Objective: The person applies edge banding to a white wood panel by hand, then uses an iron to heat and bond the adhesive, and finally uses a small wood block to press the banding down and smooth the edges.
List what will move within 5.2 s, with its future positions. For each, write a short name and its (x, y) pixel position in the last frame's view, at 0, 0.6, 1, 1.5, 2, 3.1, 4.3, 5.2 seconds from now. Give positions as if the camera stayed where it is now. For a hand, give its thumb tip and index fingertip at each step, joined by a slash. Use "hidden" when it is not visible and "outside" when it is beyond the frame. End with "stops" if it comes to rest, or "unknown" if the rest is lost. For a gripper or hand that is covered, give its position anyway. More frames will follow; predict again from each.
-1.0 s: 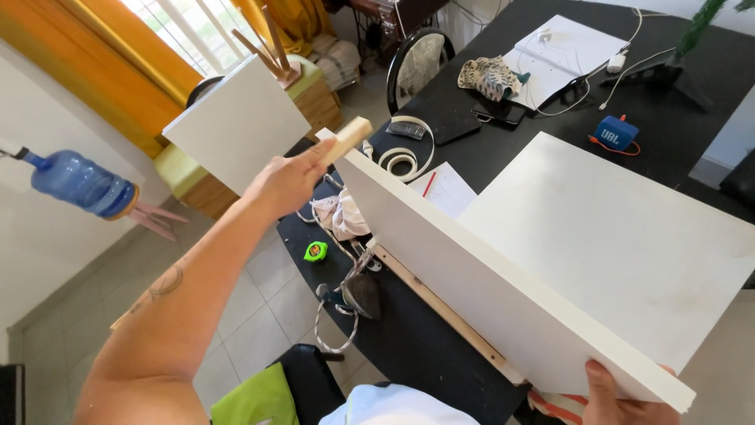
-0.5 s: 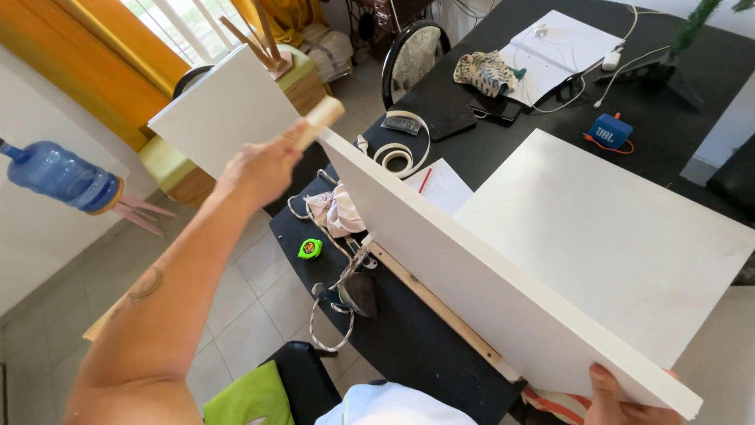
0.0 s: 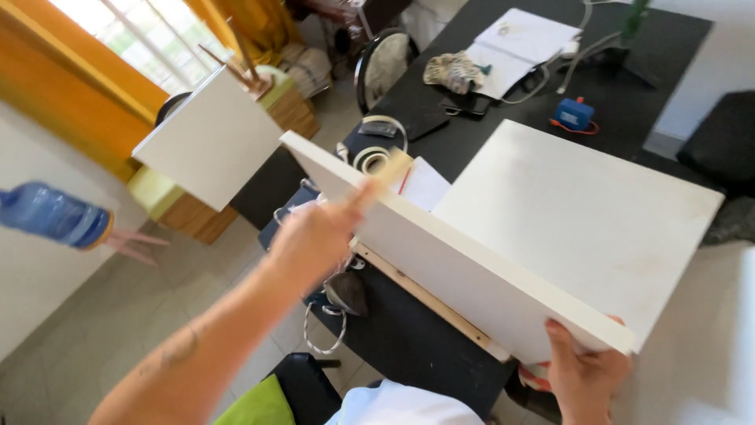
long pale wooden stick: (370, 189) (513, 301) (535, 320) (426, 248) (301, 182) (494, 272) (424, 214) (420, 220)
left hand: (348, 213)/(367, 171) (484, 316)/(537, 278) (511, 340)/(574, 303) (405, 275)/(419, 224) (297, 204)/(301, 192) (474, 285)/(543, 288) (405, 230)/(422, 197) (405, 231)/(413, 212)
right hand: (554, 316)/(580, 308) (539, 310)/(554, 304) (537, 315)/(562, 298) (570, 335)/(606, 336) (621, 349)/(602, 329) (555, 318)/(572, 309) (615, 328)/(615, 321) (627, 355)/(633, 338)

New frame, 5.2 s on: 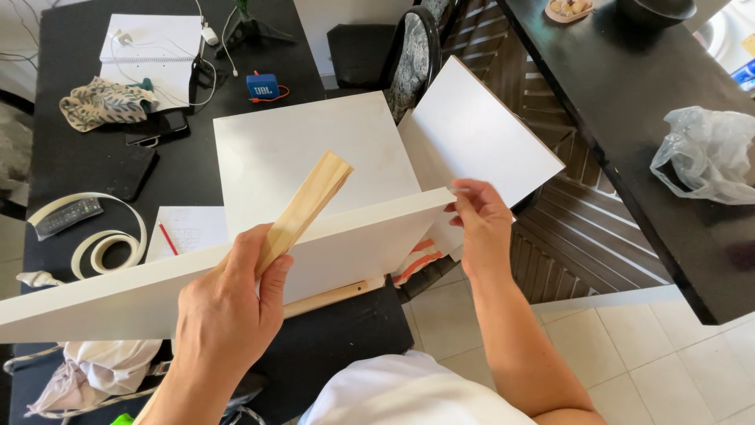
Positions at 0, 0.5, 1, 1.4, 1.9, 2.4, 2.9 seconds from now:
long pale wooden stick: (281, 238) (281, 238) (279, 241) (279, 240) (194, 252) outside outside
left hand: (278, 259)/(267, 239) (281, 261)/(267, 241) (280, 262)/(265, 246) (280, 261)/(264, 246) (203, 282)/(177, 259) outside outside
right hand: (460, 197)/(454, 186) (452, 206)/(445, 204) (460, 199)/(456, 208) (459, 198)/(463, 201) (452, 194)/(457, 183) (422, 192)/(417, 168) (232, 241)/(243, 218)

